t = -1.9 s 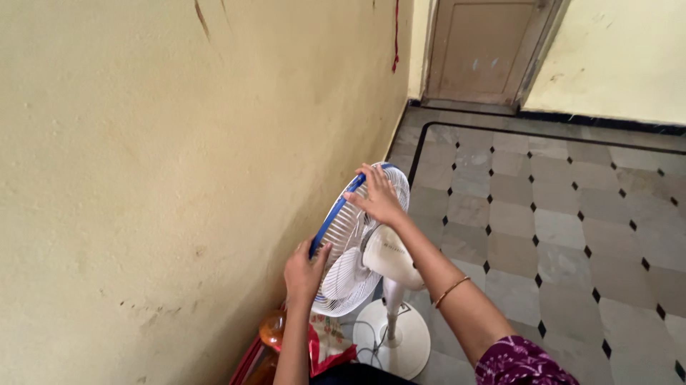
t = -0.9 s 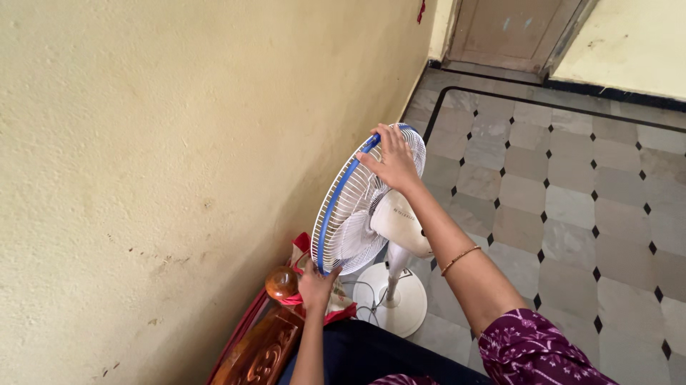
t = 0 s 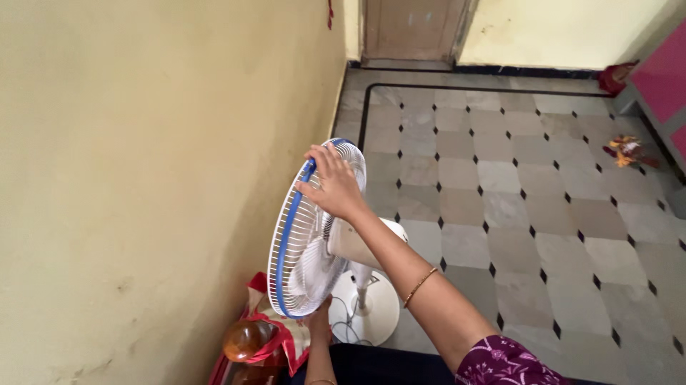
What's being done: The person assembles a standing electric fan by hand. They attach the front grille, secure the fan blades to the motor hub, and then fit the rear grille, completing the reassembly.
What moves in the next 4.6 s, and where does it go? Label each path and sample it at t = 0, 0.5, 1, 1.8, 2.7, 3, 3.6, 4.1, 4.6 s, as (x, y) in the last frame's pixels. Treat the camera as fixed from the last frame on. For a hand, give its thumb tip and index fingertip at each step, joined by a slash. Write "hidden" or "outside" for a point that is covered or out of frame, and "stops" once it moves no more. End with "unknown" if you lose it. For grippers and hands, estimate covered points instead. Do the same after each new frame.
white pedestal fan: (338, 237) (340, 237) (348, 244) (356, 247) (356, 245) (357, 245) (353, 241) (352, 232) (352, 232)
blue plastic grille ring: (294, 209) (293, 211) (308, 225) (321, 212) (310, 202) (313, 197) (333, 179) stops
left hand: (331, 291)/(320, 285) (306, 311)/(288, 287) (313, 284)/(286, 250) (302, 278)/(291, 264) (285, 259)/(287, 250) (286, 245)/(287, 237) (333, 256)/(325, 240) (400, 260)/(388, 213) (398, 264)/(388, 214)
right hand: (299, 185)/(310, 156) (301, 184)/(311, 155) (300, 192)/(307, 155) (343, 191)/(339, 157) (343, 188)/(341, 158) (356, 192)/(359, 161) (404, 241)/(407, 227) (402, 236)/(397, 225) (400, 235)/(403, 226)

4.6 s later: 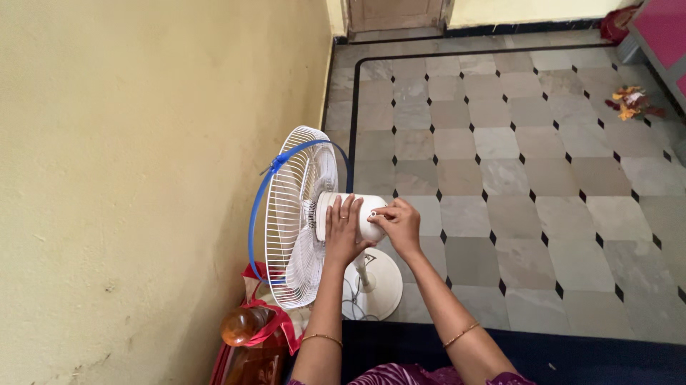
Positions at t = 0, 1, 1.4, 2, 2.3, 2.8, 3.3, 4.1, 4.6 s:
left hand: (374, 247)/(359, 199) (371, 251)/(359, 203) (369, 236)/(362, 212) (372, 229)/(367, 226) (368, 224)/(361, 230) (373, 236)/(377, 222) (380, 229)/(366, 230) (374, 229)/(372, 222) (379, 232)/(367, 236)
right hand: (372, 219)/(374, 210) (370, 229)/(374, 206) (362, 247)/(366, 200) (359, 253)/(369, 206) (358, 248)/(368, 205) (364, 252)/(367, 204) stops

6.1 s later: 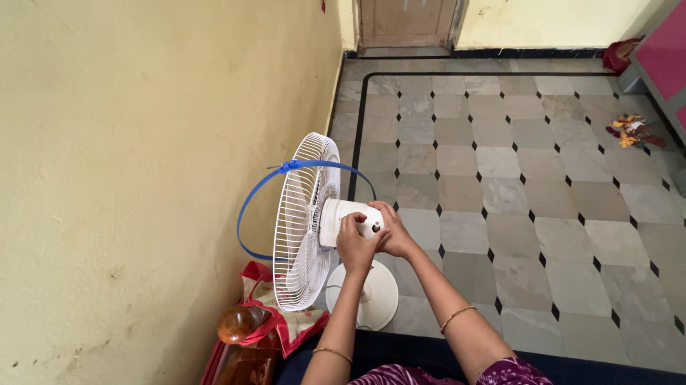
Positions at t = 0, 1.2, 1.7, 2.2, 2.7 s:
left hand: (387, 231)/(365, 220) (381, 226)/(370, 207) (377, 229)/(374, 206) (378, 228)/(369, 229) (380, 234)/(371, 223)

